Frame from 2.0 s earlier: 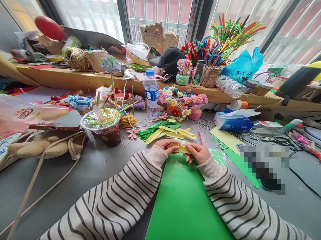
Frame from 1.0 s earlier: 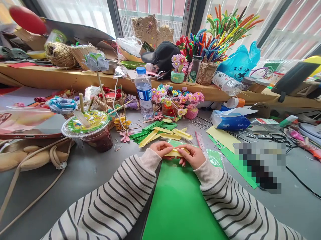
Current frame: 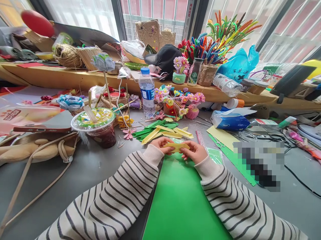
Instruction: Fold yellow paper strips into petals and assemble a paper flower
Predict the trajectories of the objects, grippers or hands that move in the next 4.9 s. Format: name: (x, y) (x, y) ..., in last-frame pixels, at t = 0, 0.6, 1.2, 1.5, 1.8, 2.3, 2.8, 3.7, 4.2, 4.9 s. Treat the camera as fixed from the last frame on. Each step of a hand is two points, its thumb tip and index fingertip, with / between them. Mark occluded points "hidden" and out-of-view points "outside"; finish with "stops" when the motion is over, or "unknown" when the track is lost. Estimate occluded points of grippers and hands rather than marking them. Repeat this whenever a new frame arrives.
left hand: (177, 149)/(173, 144) (175, 144)/(168, 140) (175, 143)/(168, 139) (175, 144)/(168, 140) (174, 143)/(166, 139) (174, 143)/(165, 139) (177, 148)/(171, 143) (177, 142)/(176, 145) (178, 147)/(177, 144) (177, 146)/(176, 144)
right hand: (180, 149)/(181, 146) (180, 147)/(182, 152) (182, 146)/(181, 150) (182, 146)/(181, 150) (182, 146)/(180, 148) (182, 146)/(181, 148) (180, 150)/(178, 144) (182, 149)/(176, 146) (182, 144)/(177, 147) (181, 146)/(178, 148)

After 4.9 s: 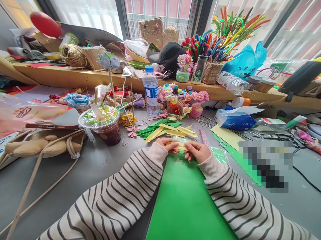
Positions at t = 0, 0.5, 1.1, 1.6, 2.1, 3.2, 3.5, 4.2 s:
right hand: (184, 144)/(182, 146) (185, 144)/(183, 146) (185, 145)/(182, 147) (188, 142)/(185, 147) (188, 142)/(187, 147) stops

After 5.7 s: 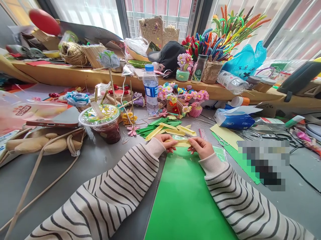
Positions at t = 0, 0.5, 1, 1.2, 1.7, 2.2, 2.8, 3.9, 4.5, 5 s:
left hand: (181, 143)/(175, 145) (183, 145)/(180, 146) (182, 143)/(181, 147) (182, 145)/(180, 146) (180, 147)/(179, 145) (182, 146)/(179, 144) (181, 143)/(177, 144) (183, 143)/(182, 142) (181, 137)/(176, 144) (183, 141)/(176, 145)
right hand: (188, 140)/(187, 141) (183, 146)/(183, 146) (184, 147)/(181, 145) (184, 145)/(182, 144) (184, 147)/(181, 144) (183, 147)/(180, 144) (183, 146)/(185, 149) (182, 147)/(182, 155) (181, 147)/(179, 151) (181, 148)/(182, 151)

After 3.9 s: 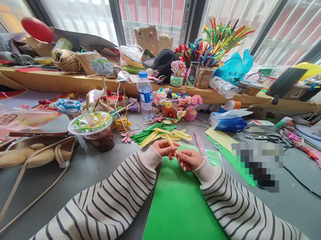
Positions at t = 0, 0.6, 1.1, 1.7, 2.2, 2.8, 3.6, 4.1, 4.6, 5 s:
yellow paper strip: (174, 147) (172, 148) (175, 154) (177, 156) (177, 155) (179, 148) (178, 149) (177, 151) (179, 154) (179, 156)
folded yellow paper petal: (148, 139) (148, 139) (148, 139) (152, 136) (148, 137) (178, 144) (177, 149) (177, 151) (178, 154) (179, 156)
left hand: (177, 148)/(177, 147) (176, 143)/(171, 149) (178, 146)/(171, 150) (160, 131)/(156, 134) (146, 140)/(143, 141) (180, 151)/(174, 151) (182, 152)/(182, 149) (183, 152)/(183, 150) (184, 156)/(186, 154) (184, 156)/(186, 155)
right hand: (177, 152)/(178, 161) (177, 152)/(175, 157) (176, 154)/(177, 156) (175, 154)/(178, 157) (175, 153)/(178, 156) (179, 148)/(180, 150) (181, 146)/(180, 149) (182, 146)/(182, 143) (183, 144)/(180, 134) (183, 146)/(179, 137)

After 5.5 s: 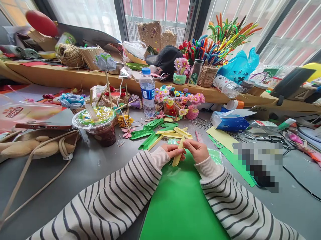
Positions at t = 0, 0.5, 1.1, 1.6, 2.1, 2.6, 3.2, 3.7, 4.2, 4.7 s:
yellow paper strip: (178, 152) (160, 128) (166, 133) (169, 134) (172, 130) (175, 142) (179, 145) (181, 145) (183, 151) (182, 150)
folded yellow paper petal: (178, 152) (160, 128) (166, 133) (169, 134) (172, 130) (175, 142) (179, 145) (181, 145) (183, 151) (182, 150)
folded yellow paper petal: (172, 135) (172, 135) (172, 135) (181, 136) (185, 136) (184, 145) (182, 145) (181, 145) (182, 151) (181, 150)
left hand: (186, 150)/(185, 154) (163, 129)/(164, 130) (167, 135)/(165, 134) (169, 136)/(168, 137) (179, 131)/(178, 135) (177, 133)/(178, 137) (181, 139)/(183, 140) (182, 141)/(184, 141) (186, 144)/(188, 147) (187, 143)/(189, 156)
right hand: (183, 143)/(179, 144) (184, 141)/(180, 143) (183, 142)/(181, 142) (184, 143)/(182, 137) (187, 142)/(184, 137) (185, 140)/(186, 141) (183, 142)/(185, 142) (184, 142)/(184, 142) (184, 146)/(184, 141) (185, 146)/(180, 140)

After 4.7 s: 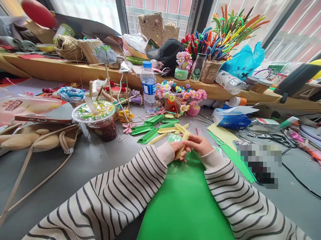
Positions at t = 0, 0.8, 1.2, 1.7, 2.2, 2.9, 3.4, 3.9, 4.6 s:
yellow paper strip: (182, 146) (186, 139) (188, 137) (188, 138) (189, 139) (189, 139) (187, 140) (186, 146) (147, 129)
folded yellow paper petal: (182, 146) (186, 139) (188, 137) (188, 138) (189, 139) (189, 139) (187, 140) (186, 146) (147, 129)
folded yellow paper petal: (182, 146) (186, 139) (188, 137) (188, 138) (189, 139) (188, 139) (187, 140) (185, 146) (147, 129)
left hand: (188, 139)/(190, 152) (188, 145)/(186, 149) (184, 144)/(185, 142) (184, 144)/(185, 140) (185, 146)/(183, 145) (188, 144)/(188, 146) (192, 146)/(190, 153) (198, 157)/(192, 150) (154, 135)/(145, 135)
right hand: (185, 142)/(181, 137) (184, 140)/(184, 141) (188, 136)/(188, 139) (187, 136)/(188, 139) (188, 136)/(187, 135) (188, 136)/(187, 139) (185, 142)/(183, 145) (186, 144)/(185, 144) (189, 138)/(181, 138)

